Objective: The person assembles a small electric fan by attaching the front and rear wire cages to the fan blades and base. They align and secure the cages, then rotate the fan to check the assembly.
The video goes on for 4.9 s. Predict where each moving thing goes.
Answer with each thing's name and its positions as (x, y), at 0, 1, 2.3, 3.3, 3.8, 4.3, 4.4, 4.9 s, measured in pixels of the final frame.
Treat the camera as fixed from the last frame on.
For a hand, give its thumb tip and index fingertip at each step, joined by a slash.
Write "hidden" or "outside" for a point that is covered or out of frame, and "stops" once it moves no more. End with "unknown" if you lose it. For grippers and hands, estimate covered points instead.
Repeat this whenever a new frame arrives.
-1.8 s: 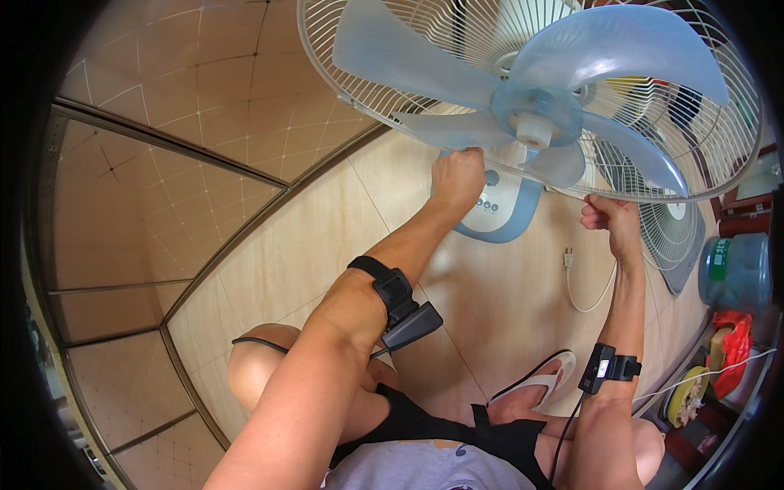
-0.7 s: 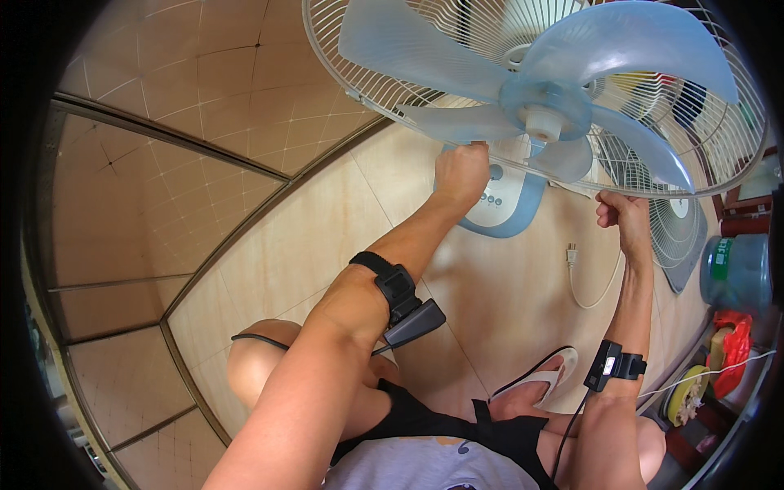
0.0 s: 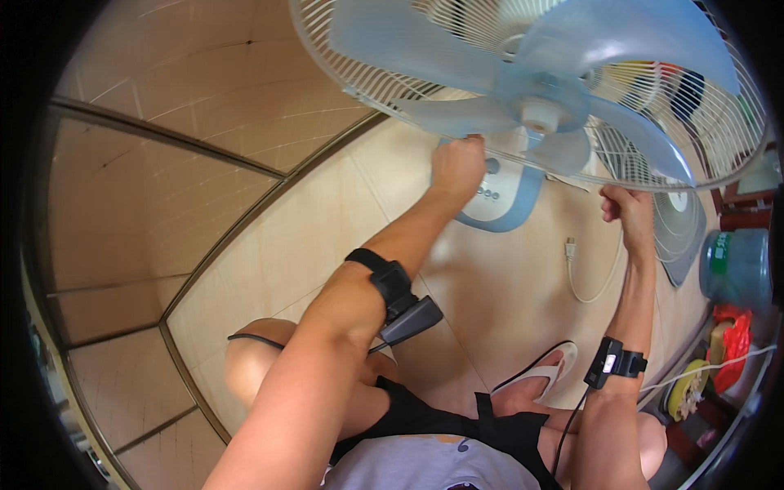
white wire front fan cage: (663, 205) (663, 205) (663, 205) (663, 205) (663, 205) (666, 193) (664, 190) (668, 183)
left hand: (476, 148)/(473, 149) (482, 140)/(476, 143) (492, 148)/(494, 143) (488, 144)/(486, 140) (485, 139)/(477, 128) (477, 214)/(481, 209) (482, 219)/(486, 209) (473, 195)/(463, 211)
right hand: (607, 185)/(603, 191) (582, 181)/(573, 186) (587, 175)/(579, 178) (605, 181)/(599, 186) (603, 190)/(593, 204) (651, 242)/(655, 244) (653, 246)/(652, 250) (683, 241)/(680, 233)

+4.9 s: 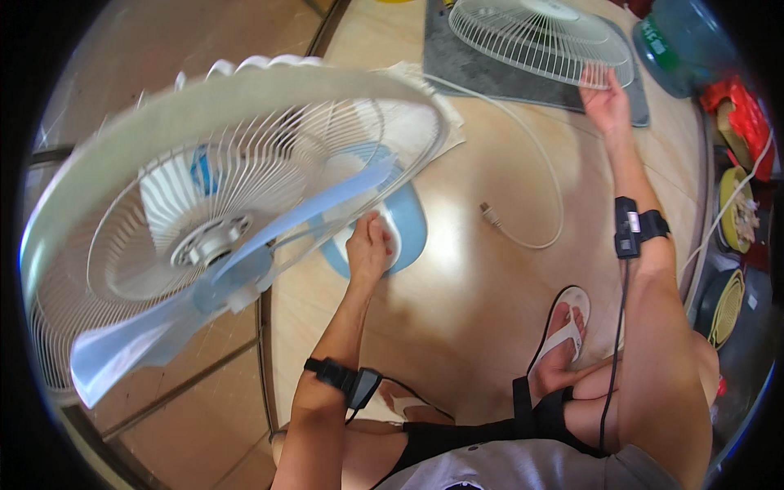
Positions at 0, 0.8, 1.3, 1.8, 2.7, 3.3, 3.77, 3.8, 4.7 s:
white wire front fan cage: (541, 37) outside (184, 49) (176, 257) (256, 223) (242, 162) (341, 175) (342, 171) (359, 197)
left hand: (377, 218)/(385, 237) (444, 220)/(449, 209) (292, 286)/(334, 285) (201, 337)/(232, 299) (213, 330)/(223, 288) (202, 314)/(216, 275) (173, 301)/(193, 264) stops

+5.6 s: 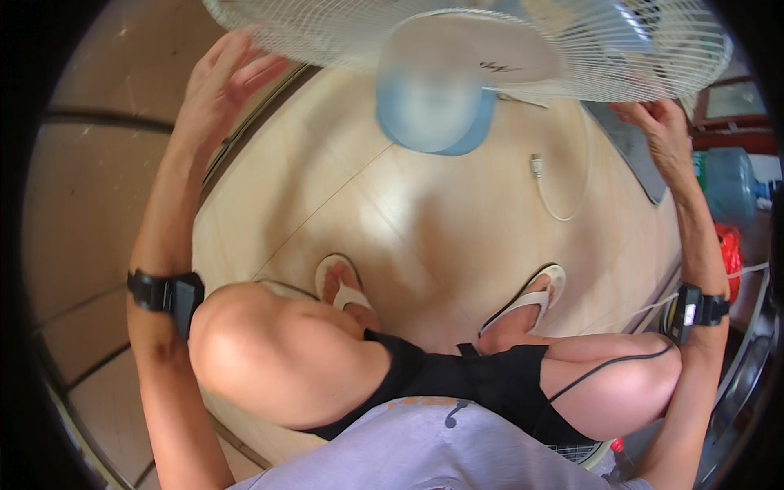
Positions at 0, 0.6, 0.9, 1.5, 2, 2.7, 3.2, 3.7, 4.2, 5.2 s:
white wire front fan cage: (472, 43) (465, 5) (466, 0) outside outside outside (468, 4) (465, 5) (473, 8) (473, 19)
left hand: (236, 34)/(266, 29) (228, 37)/(256, 26) (229, 34)/(249, 18) (228, 30)/(242, 14) (232, 30)/(249, 18) (251, 28)/(250, 9) (246, 25)/(250, 7) (244, 26)/(245, 6) (252, 25)/(256, 3) (252, 18)/(257, 3)
right hand: (625, 101)/(618, 87) (624, 97)/(635, 58) (627, 95)/(627, 63) (630, 88)/(632, 73) (633, 88)/(632, 64) (634, 92)/(636, 63) (634, 89)/(637, 59) (633, 89)/(634, 61) (633, 88)/(633, 63) (546, 93)/(534, 88)

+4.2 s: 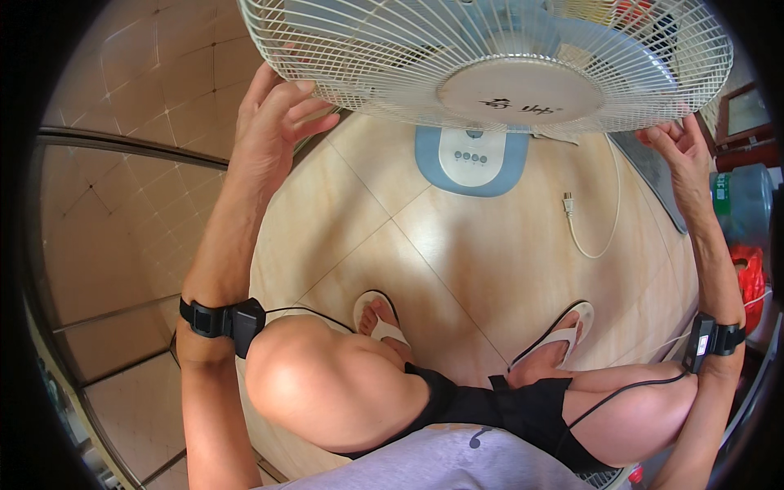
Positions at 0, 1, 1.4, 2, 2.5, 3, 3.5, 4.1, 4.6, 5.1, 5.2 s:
white wire front fan cage: (505, 67) (496, 72) (498, 95) (497, 90) (493, 85) (471, 112) (429, 255) (449, 274) (467, 264) (458, 240) (458, 240)
left hand: (308, 80)/(306, 54) (307, 73)/(308, 55) (302, 75)/(310, 56) (301, 68)/(309, 51) (304, 68)/(321, 72) (307, 135)/(316, 112) (314, 235)/(319, 204) (347, 262)/(361, 210) (356, 189)/(356, 167) (357, 105)/(365, 104) (356, 109)/(366, 107)
right hand: (651, 129)/(651, 102) (573, 138)/(563, 133) (569, 134)/(552, 131) (575, 131)/(561, 126) (575, 129)/(561, 124) (573, 158)/(555, 150) (529, 215)/(518, 212) (552, 237)/(533, 231) (543, 218)/(539, 220) (433, 115)/(419, 126) (433, 117)/(422, 128)

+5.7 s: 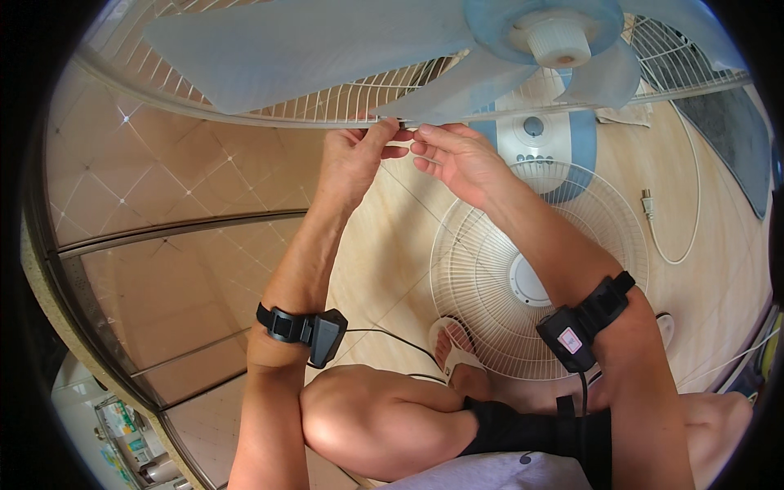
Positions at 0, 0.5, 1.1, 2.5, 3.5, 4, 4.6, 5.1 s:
white wire front fan cage: (534, 274) (534, 274) (534, 274) (540, 279) (589, 273) (597, 50) (590, 72) (594, 92)
left hand: (391, 120)/(400, 122) (395, 121)/(405, 126) (376, 117)/(391, 126) (374, 109)/(392, 111) (402, 130)/(402, 101) (400, 142)/(405, 107) (410, 135)/(415, 109) (402, 120)/(402, 92)
right hand: (427, 126)/(420, 124) (417, 128)/(411, 129) (418, 123)/(411, 126) (635, 325)/(628, 309) unknown

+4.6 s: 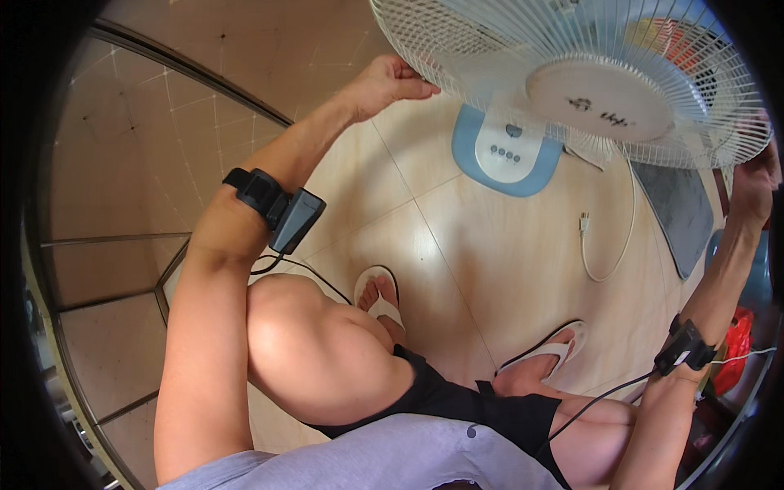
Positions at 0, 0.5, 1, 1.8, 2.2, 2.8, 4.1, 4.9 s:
white wire front fan cage: (582, 80) (579, 90) (588, 76) (591, 73) (592, 73) (587, 80) (588, 100) (592, 83)
left hand: (429, 92)/(438, 78) (431, 78)/(437, 61) (434, 74)/(442, 67) (437, 75)/(442, 63) (438, 72)/(441, 59) (436, 72)/(441, 58) (441, 73)/(438, 50) (441, 78)/(439, 58)

